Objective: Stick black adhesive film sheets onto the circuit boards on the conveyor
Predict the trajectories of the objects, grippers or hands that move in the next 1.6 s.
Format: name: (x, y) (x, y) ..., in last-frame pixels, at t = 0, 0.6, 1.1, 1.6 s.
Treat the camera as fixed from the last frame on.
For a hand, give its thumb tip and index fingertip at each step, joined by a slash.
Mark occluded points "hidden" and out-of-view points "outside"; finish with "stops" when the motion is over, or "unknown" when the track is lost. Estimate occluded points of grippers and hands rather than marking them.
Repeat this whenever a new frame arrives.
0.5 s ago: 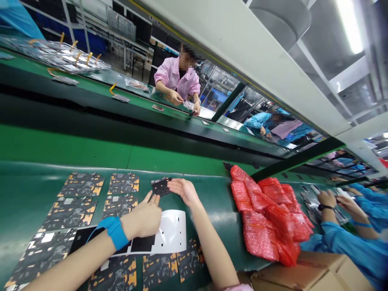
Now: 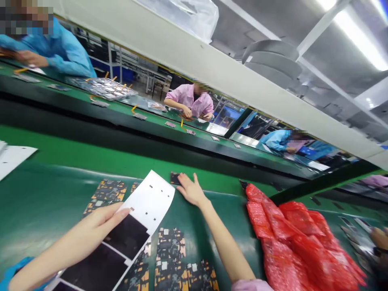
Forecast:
black and orange circuit board: (176, 179) (173, 189) stops
black adhesive film: (176, 179) (173, 189) stops
white backing sheet with black films: (124, 238) (134, 256) (126, 261) (130, 252)
black adhesive film: (126, 235) (137, 238) (134, 271) (177, 206)
left hand: (131, 212)/(138, 212) (137, 265)/(145, 262) outside (123, 262)/(130, 216)
right hand: (178, 187)/(176, 177) (148, 256)/(140, 237) unknown

